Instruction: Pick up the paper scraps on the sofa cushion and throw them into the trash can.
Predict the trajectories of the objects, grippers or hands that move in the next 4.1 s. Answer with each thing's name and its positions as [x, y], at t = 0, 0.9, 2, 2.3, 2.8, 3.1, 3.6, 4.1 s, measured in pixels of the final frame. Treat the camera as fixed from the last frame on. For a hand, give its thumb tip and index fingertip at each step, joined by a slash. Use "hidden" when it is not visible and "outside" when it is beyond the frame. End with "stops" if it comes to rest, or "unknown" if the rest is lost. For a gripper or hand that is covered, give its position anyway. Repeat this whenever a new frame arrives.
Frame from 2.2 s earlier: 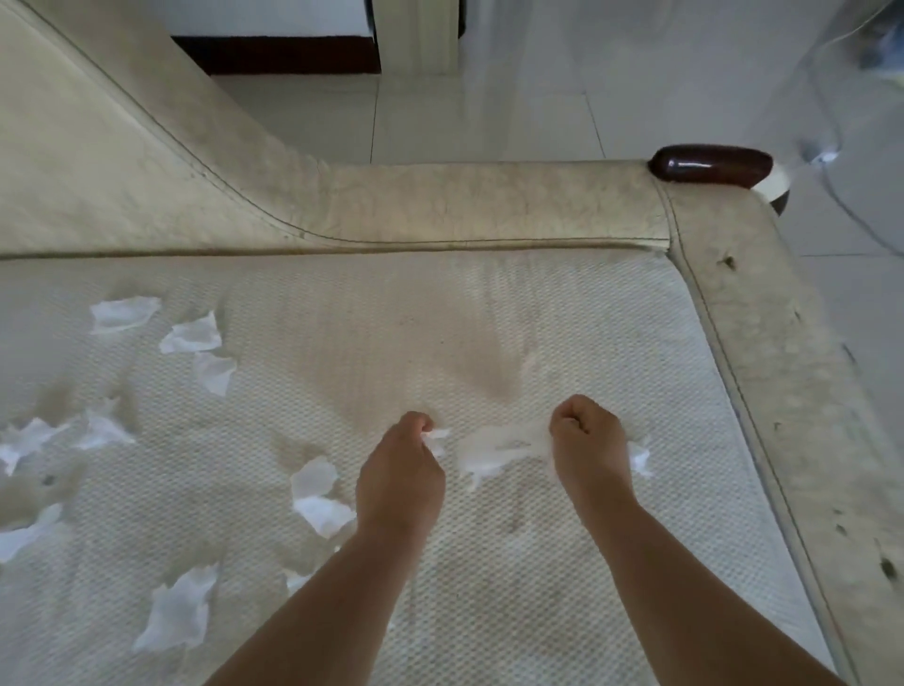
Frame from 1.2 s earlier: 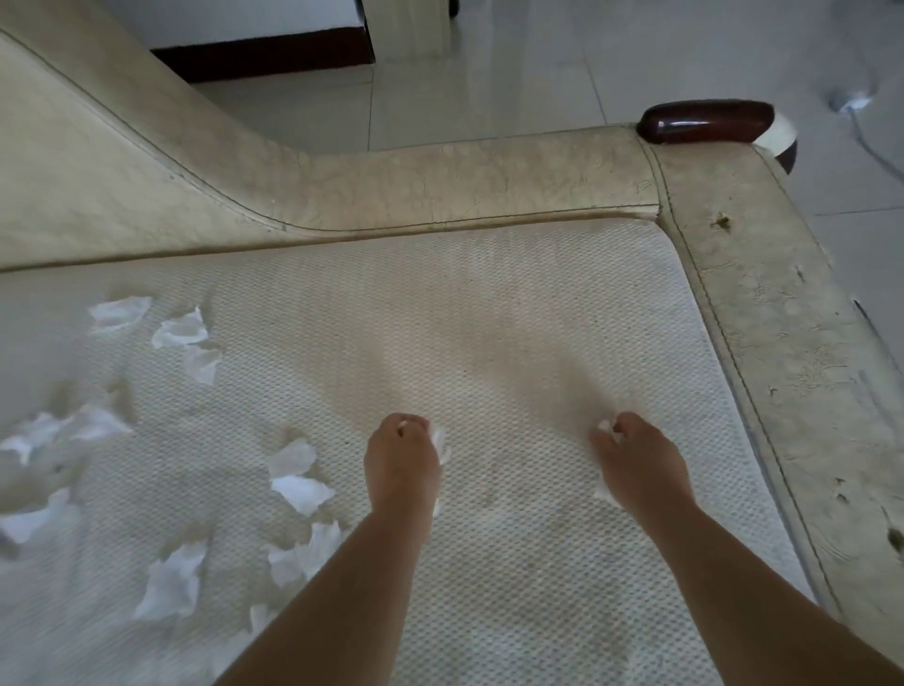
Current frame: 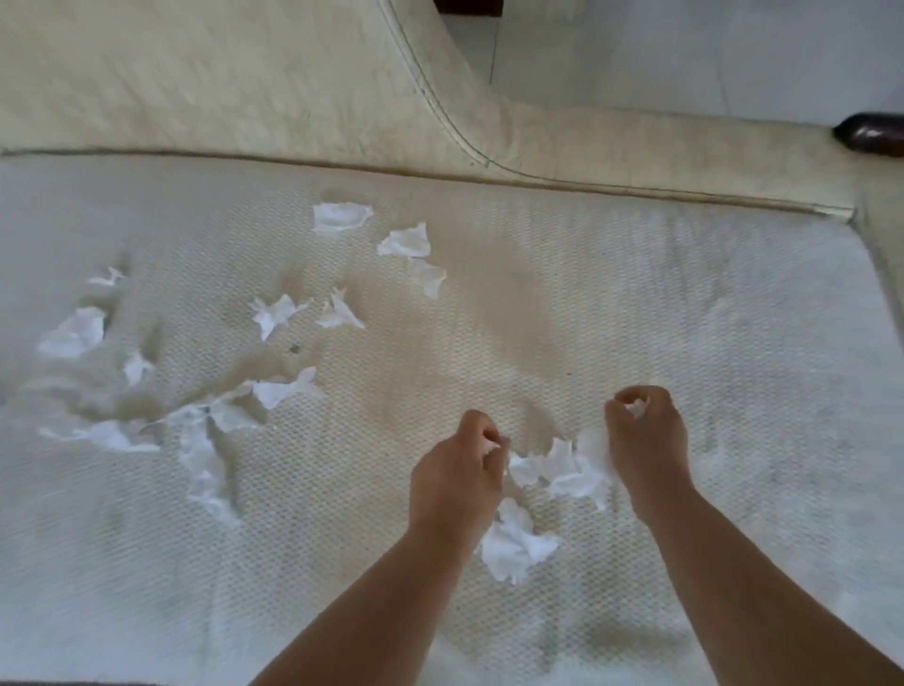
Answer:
bunch of white paper scraps: [599, 460] [598, 519] [342, 352] [419, 324] [404, 285] [364, 273] [319, 375] [298, 403]
bunch of white paper scraps: [492, 448] [400, 478] [281, 311] [252, 309] [275, 303] [284, 307] [276, 308] [121, 426]
white paper scrap: [277, 313] [277, 313] [280, 302] [251, 301] hidden hidden hidden hidden
crumpled white paper scrap: [516, 542] [553, 445] hidden hidden hidden hidden hidden hidden
left hand: [506, 431]/[492, 433] [411, 455]/[410, 474] [278, 304]/[275, 309] [250, 308]/[249, 303] [281, 312]/[267, 305] [289, 320]/[271, 309] [285, 313]/[271, 309] [140, 399]/[131, 428]
right hand: [609, 399]/[614, 399] [570, 459]/[560, 460] [333, 301]/[337, 310] [406, 275]/[421, 274] [389, 238]/[396, 247] [334, 227]/[340, 205] [276, 328]/[287, 320] [275, 361]/[271, 355]

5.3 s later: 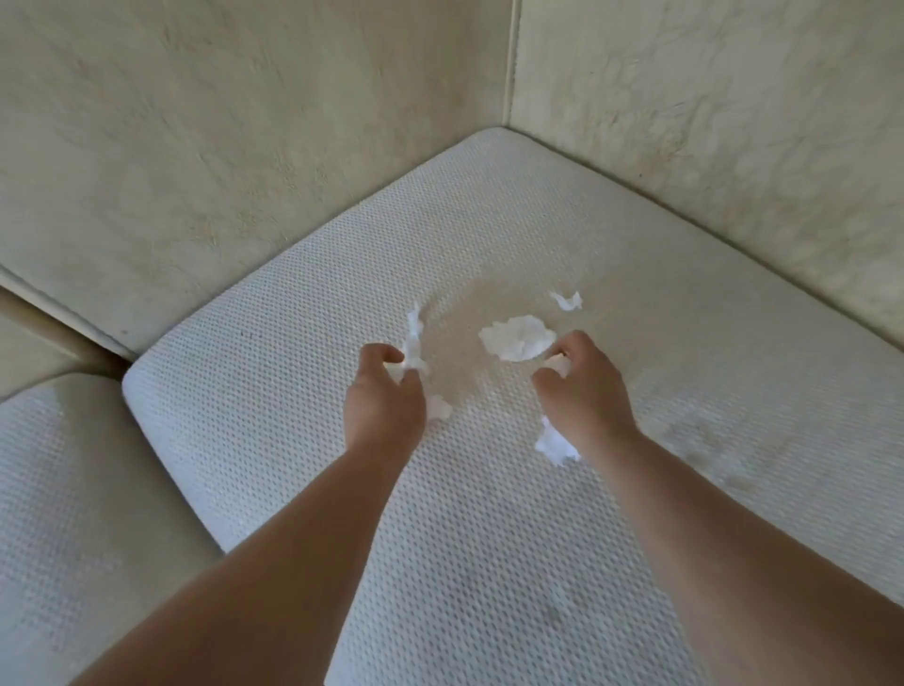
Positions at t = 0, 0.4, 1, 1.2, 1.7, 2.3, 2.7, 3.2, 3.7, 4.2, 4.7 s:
bunch of white paper scraps: [557, 441] [569, 370] [506, 438] [523, 454] [544, 475] [615, 534] outside hidden hidden hidden hidden
bunch of white paper scraps: [432, 406] [431, 388] [421, 375] [414, 377] [422, 367] [402, 425] [533, 599] outside hidden hidden hidden
narrow white paper scrap: [414, 339] [413, 322] [426, 322] [434, 323] [434, 323] [439, 366] hidden hidden hidden hidden hidden
left hand: [406, 366]/[402, 354] [428, 357]/[420, 367] [420, 332]/[415, 338] [396, 329]/[390, 326] [402, 319]/[398, 321] [418, 336]/[411, 337] [572, 489]/[551, 478] outside unknown
right hand: [542, 370]/[539, 361] [552, 299]/[564, 301] [470, 371]/[475, 362] [489, 383]/[494, 374] [510, 410]/[516, 412] [587, 453]/[600, 461] [802, 619]/[821, 647] unknown

